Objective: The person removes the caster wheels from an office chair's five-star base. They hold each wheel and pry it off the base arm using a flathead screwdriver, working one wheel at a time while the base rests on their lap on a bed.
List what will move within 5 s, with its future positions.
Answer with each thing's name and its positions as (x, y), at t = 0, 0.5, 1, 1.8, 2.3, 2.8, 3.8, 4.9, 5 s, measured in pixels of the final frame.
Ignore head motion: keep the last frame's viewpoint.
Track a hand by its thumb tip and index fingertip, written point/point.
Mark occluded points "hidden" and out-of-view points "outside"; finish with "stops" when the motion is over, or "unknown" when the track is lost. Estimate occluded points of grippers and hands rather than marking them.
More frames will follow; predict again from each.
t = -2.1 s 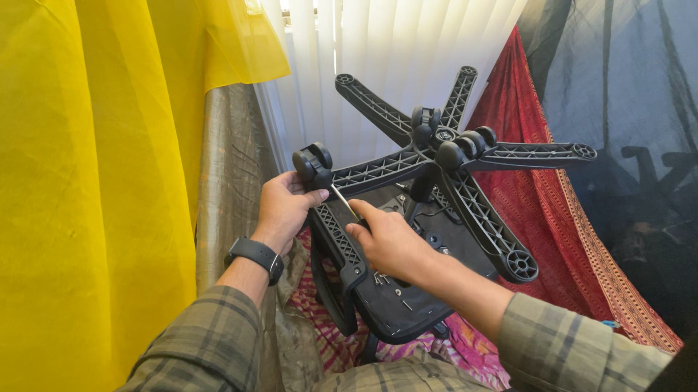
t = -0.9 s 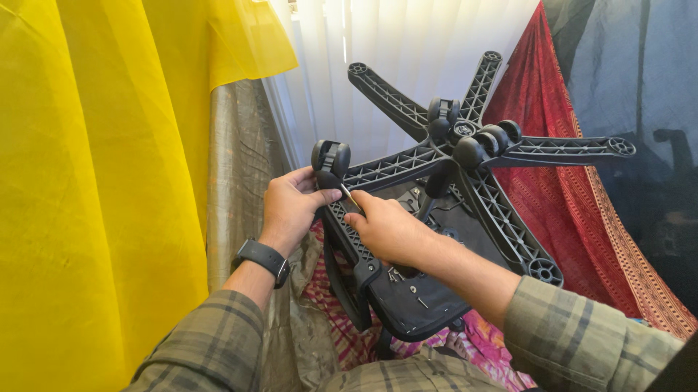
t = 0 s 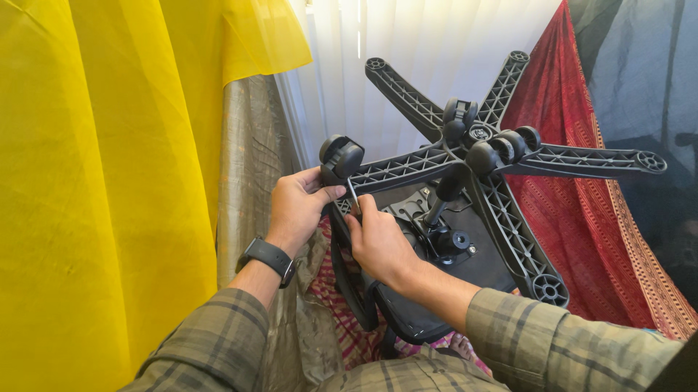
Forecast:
flathead screwdriver with black handle: (361, 220) (378, 215) (374, 223) (354, 236) (371, 241) (362, 230) (352, 222) stops
left hand: (342, 190)/(340, 171) (340, 184)/(337, 165) (349, 174)/(329, 162) (349, 175)/(322, 170) (346, 180)/(332, 164) (344, 177)/(332, 160) (348, 186)/(337, 162) (347, 174)/(335, 162) (346, 174)/(336, 163)
right hand: (348, 217)/(357, 210) (366, 222)/(376, 216) (359, 226)/(370, 218) (344, 237)/(359, 235) (354, 246)/(367, 257) (342, 226)/(359, 237) (336, 218)/(350, 221) stops

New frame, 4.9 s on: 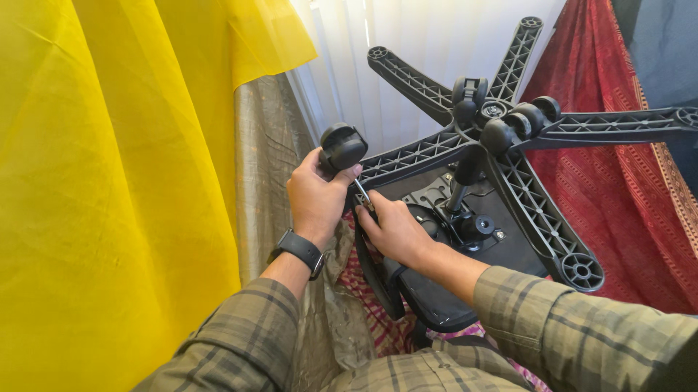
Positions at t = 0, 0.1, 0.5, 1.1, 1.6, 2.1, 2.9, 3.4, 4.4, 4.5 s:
flathead screwdriver with black handle: (371, 210) (371, 209) (387, 214) (465, 144) (479, 145) (447, 156) (427, 153) (428, 147) (416, 139) (417, 139)
black twin caster wheel: (342, 147) (343, 146) (332, 137) (434, 123) (447, 136) (418, 144) (399, 134) (398, 126) (388, 119) (389, 119)
left hand: (358, 164)/(346, 153) (358, 164)/(347, 154) (349, 153)/(338, 150) (441, 150)/(424, 141) (458, 166)/(440, 140) (409, 179)/(409, 164) (380, 164)/(389, 160) (375, 157)/(382, 161) (361, 146)/(365, 146) (352, 142)/(358, 143)
right hand: (357, 207)/(367, 211) (357, 208)/(367, 212) (368, 213)/(380, 221) (420, 135)/(445, 145) (435, 147)/(448, 147) (405, 154)/(412, 153) (387, 145)/(394, 143) (387, 138)/(393, 137) (376, 128)/(383, 129) (380, 126)/(384, 129)

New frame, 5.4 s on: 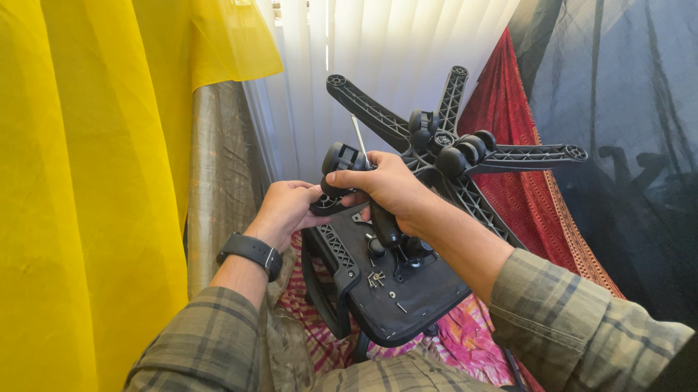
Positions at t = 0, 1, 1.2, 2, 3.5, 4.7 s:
flathead screwdriver with black handle: (372, 183) (360, 183) (359, 181) (361, 184) (355, 190) (356, 202)
black twin caster wheel: (344, 167) (331, 170) (330, 168) (330, 170) (320, 169) (323, 173)
left hand: (318, 187)/(325, 193) (313, 195)/(329, 193) (313, 194)/(329, 195) (319, 191)/(332, 194) (334, 192)/(339, 185) (325, 166)/(334, 178)
right hand: (332, 179)/(340, 176) (317, 181)/(329, 177) (317, 181)/(330, 175) (319, 183)/(328, 177) (325, 181)/(326, 190) (323, 186)/(323, 194)

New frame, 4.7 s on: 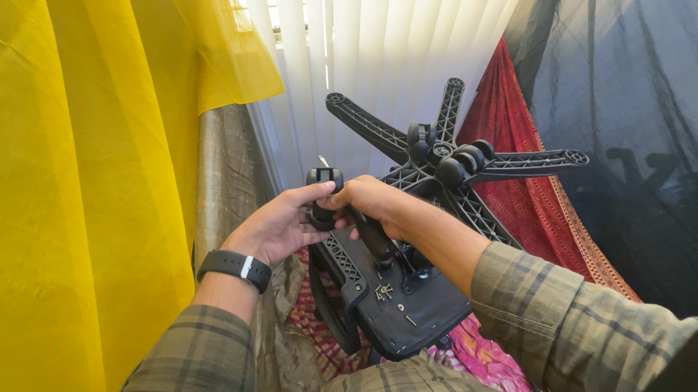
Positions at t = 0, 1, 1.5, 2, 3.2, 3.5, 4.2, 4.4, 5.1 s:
flathead screwdriver with black handle: (358, 216) (359, 198) (362, 197) (371, 195) (359, 224) (355, 229) (357, 229) (365, 234) (365, 240)
black twin caster wheel: (324, 188) (325, 190) (327, 188) (331, 192) (328, 205) (327, 208) (330, 204) (333, 205) (339, 211)
left hand: (325, 182)/(335, 192) (321, 187)/(329, 193) (313, 190)/(321, 196) (312, 184)/(321, 197) (317, 182)/(318, 212) (319, 184)/(321, 217) (315, 185)/(325, 208) (317, 187)/(324, 215) (324, 195)/(328, 225)
right hand: (325, 201)/(325, 209) (328, 178)/(327, 187) (322, 184)/(332, 197) (339, 179)/(343, 188) (326, 184)/(321, 212) (329, 188)/(324, 208) (329, 189)/(326, 203) (334, 191)/(331, 211) (340, 195)/(341, 211)

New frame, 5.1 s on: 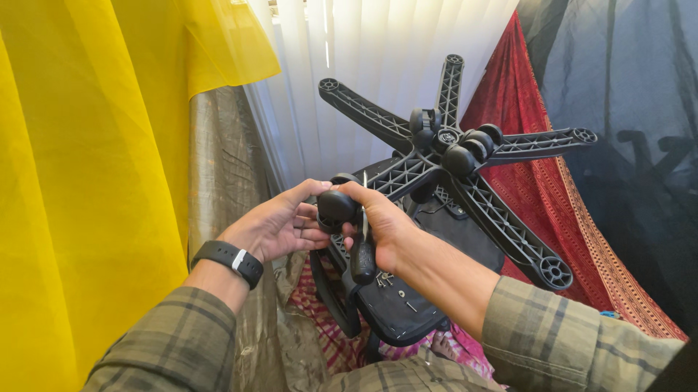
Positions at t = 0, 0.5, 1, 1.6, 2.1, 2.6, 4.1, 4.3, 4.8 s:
flathead screwdriver with black handle: (364, 232) (363, 228) (379, 214) (370, 197) (357, 174) (357, 168) (350, 188) (348, 184) (352, 183)
black twin caster wheel: (338, 201) (337, 201) (335, 193) (316, 202) (314, 191) (314, 186) (314, 200) (311, 193) (309, 188)
left hand: (322, 185)/(327, 214) (322, 181)/(327, 212) (317, 177)/(316, 206) (296, 159)/(323, 194) (314, 144)/(327, 168) (311, 167)/(322, 170) (317, 184)/(323, 196) (313, 179)/(324, 187) (308, 166)/(320, 171)
right hand: (338, 185)/(340, 202) (337, 183)/(339, 200) (339, 183)/(349, 212) (318, 191)/(342, 207) (318, 169)/(326, 182) (326, 172)/(330, 183) (321, 197)/(323, 196) (319, 191)/(321, 192) (321, 183)/(319, 192)

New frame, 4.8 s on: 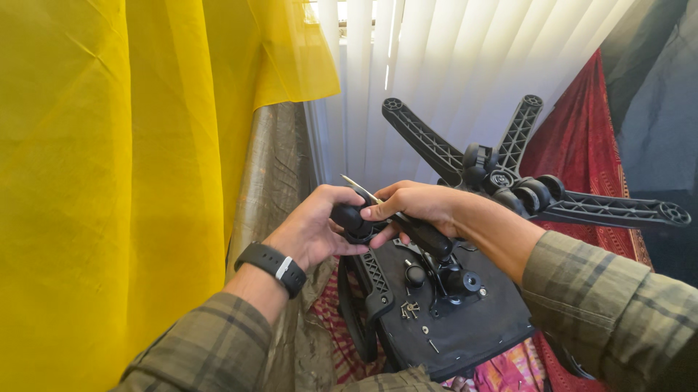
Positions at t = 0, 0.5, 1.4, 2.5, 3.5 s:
flathead screwdriver with black handle: (396, 217) (398, 215) (397, 221) (400, 217) (445, 267)
black twin caster wheel: (352, 215) (352, 208) (362, 211) (365, 206) (370, 230)
left hand: (355, 196)/(365, 200) (364, 216)/(361, 211) (355, 213)/(372, 228) (343, 220)/(360, 234) (391, 267)/(388, 289)
right hand: (365, 213)/(361, 219) (362, 206)/(360, 218) (363, 208)/(368, 230) (361, 207)/(364, 194) (434, 253)/(428, 249)

